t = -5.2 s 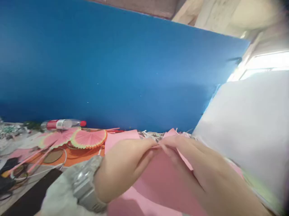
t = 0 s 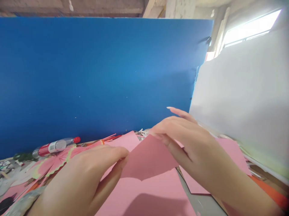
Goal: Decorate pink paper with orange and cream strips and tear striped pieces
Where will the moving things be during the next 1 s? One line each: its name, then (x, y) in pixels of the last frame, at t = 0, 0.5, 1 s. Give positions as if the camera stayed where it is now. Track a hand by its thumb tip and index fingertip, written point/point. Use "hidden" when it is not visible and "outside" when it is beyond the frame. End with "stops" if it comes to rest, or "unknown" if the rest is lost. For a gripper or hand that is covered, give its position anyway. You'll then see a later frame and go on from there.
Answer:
pink paper sheet: (149, 159) (157, 145) (147, 167)
right hand: (164, 135)/(155, 141) (181, 120)/(176, 123) (160, 143)/(148, 149)

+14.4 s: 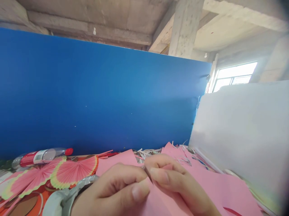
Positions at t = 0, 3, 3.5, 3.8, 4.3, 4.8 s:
pink paper sheet: (156, 201) (163, 166) (162, 166) (161, 165) (151, 150) (138, 142)
narrow pink paper strip: hidden (224, 135) (219, 132) (219, 134) (215, 135) hidden
right hand: (153, 169)/(164, 182) (234, 119)/(243, 150) (234, 119)/(249, 151) (230, 117)/(239, 147) (223, 118)/(227, 144) unknown

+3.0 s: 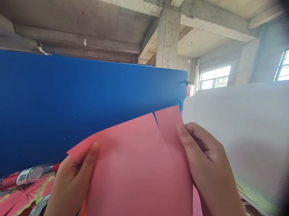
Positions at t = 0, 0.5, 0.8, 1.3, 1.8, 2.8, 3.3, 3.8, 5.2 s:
pink paper sheet: (131, 168) (130, 168) (131, 167) (125, 156) (119, 150) (95, 126) (139, 145) outside outside
narrow pink paper strip: (174, 138) (170, 136) (172, 137) (172, 138) hidden (157, 136) hidden hidden hidden
left hand: (102, 147)/(99, 163) (100, 148)/(93, 169) (98, 148)/(91, 165) (102, 144)/(102, 141) (92, 141)/(94, 140) (68, 137)/(73, 140) (111, 142)/(113, 138) outside (75, 211)/(92, 205)
right hand: (178, 126)/(186, 148) (178, 126)/(187, 149) (177, 124)/(184, 146) (174, 125)/(180, 144) unknown

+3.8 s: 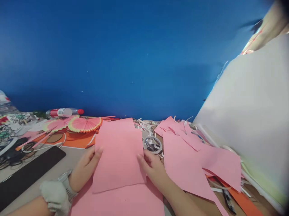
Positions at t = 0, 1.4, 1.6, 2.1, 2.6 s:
pink paper sheet: (120, 159) (113, 156) (111, 165) (116, 158) (111, 156)
left hand: (106, 152)/(105, 152) (89, 136)/(101, 137) stops
right hand: (140, 154)/(144, 164) (133, 162)/(127, 162) (134, 162)/(128, 162) (135, 154)/(133, 158) (133, 161)/(128, 160)

